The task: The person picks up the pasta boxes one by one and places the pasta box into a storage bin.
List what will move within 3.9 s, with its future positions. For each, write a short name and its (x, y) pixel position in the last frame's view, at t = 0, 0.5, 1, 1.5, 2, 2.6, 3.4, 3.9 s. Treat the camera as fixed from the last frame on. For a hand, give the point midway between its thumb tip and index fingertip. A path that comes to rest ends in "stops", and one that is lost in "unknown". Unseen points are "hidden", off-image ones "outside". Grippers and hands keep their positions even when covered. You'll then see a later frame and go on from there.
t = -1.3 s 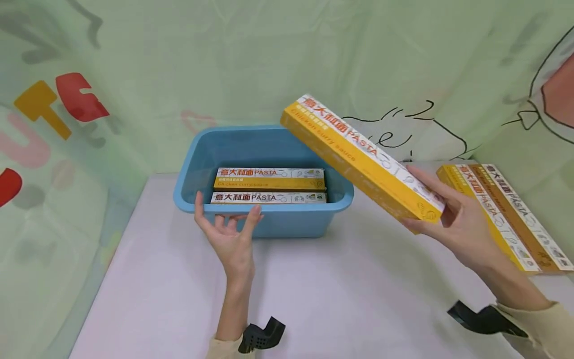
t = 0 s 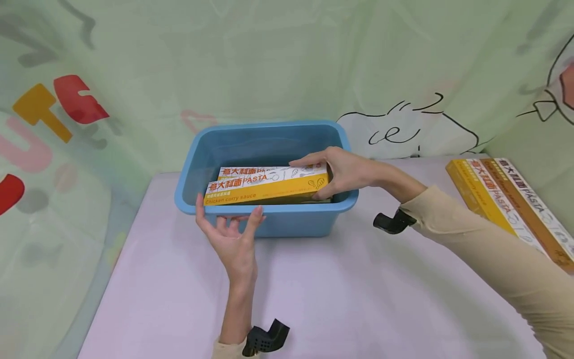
yellow and white pasta box: (491, 203) (491, 203) (491, 203) (491, 203) (491, 203) (501, 213) (497, 213) (493, 205)
right hand: (315, 181) (317, 184) (332, 164) (410, 206) (539, 236) (539, 242) (525, 244) (516, 227)

